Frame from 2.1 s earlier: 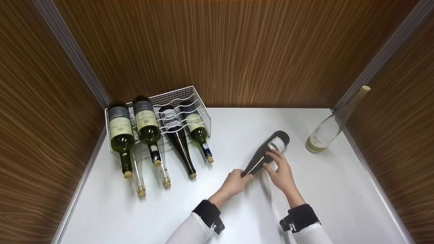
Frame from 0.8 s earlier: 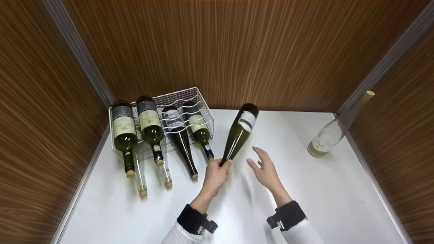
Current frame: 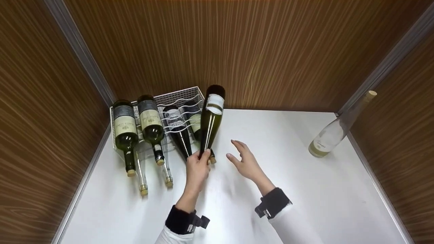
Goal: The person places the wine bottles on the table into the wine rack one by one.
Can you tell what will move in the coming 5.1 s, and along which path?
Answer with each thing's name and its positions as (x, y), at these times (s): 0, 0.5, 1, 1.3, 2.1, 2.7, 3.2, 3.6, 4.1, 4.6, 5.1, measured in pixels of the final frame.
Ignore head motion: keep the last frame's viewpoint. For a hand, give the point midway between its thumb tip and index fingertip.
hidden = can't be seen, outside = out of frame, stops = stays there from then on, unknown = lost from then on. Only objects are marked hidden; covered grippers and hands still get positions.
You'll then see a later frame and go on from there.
dark tapered wine bottle with white label: (211, 119) (194, 117) (183, 118) (177, 120) stops
left hand: (214, 152) (200, 149) (193, 148) (190, 149) (189, 145) (191, 143) (194, 144) (189, 143) (194, 140) (209, 139) (225, 143)
right hand: (233, 145) (226, 145) (221, 146) unknown

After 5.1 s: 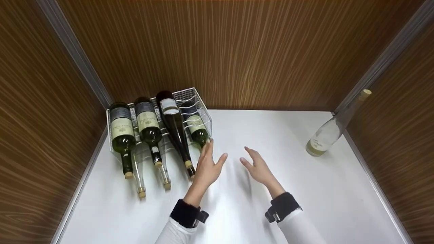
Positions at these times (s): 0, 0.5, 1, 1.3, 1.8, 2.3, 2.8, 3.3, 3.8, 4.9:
clear wine bottle with white and yellow label: (331, 131) (331, 131) (331, 131) (331, 131) (331, 131) (331, 131) (331, 130) (332, 131) (329, 133) (304, 148)
left hand: (223, 144) (233, 150) (240, 155) (243, 157) (245, 158) (249, 158) (256, 158) (258, 157) (258, 155) (262, 152)
right hand: (246, 150) (265, 148) (288, 144) (304, 141) (332, 135) (347, 122) (347, 114) (346, 115) (336, 120) (295, 144)

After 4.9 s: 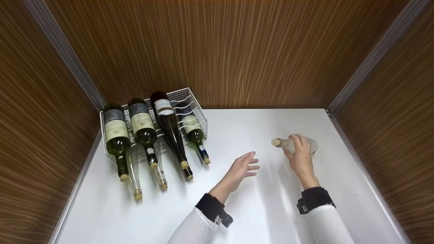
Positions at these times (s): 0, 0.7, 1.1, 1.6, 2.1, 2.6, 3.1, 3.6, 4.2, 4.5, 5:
clear wine bottle with white and yellow label: (298, 145) (280, 155) (277, 157) (275, 158) (272, 157) (267, 150) (259, 143) (247, 136) (231, 128) (222, 123) (206, 117)
left hand: (257, 151) (258, 160) (259, 171) (258, 174) (259, 177) (258, 175) (253, 170) (245, 165) (231, 158) (225, 154) (215, 149)
right hand: (290, 142) (269, 160) (263, 167) (263, 167) (267, 165) (271, 159) (270, 155) (263, 152) (254, 149) (250, 148) (242, 147)

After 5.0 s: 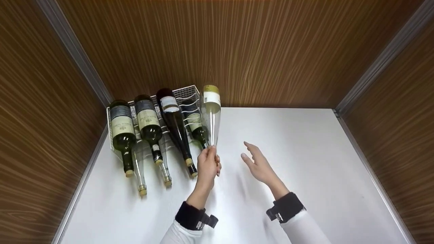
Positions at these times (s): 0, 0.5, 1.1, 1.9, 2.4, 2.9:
clear wine bottle with white and yellow label: (212, 115) (202, 116) (199, 118) (197, 114) stops
left hand: (220, 147) (215, 145) (214, 143) (214, 136) (213, 134) (210, 132)
right hand: (247, 146) (244, 146) (235, 145) (234, 144) unknown

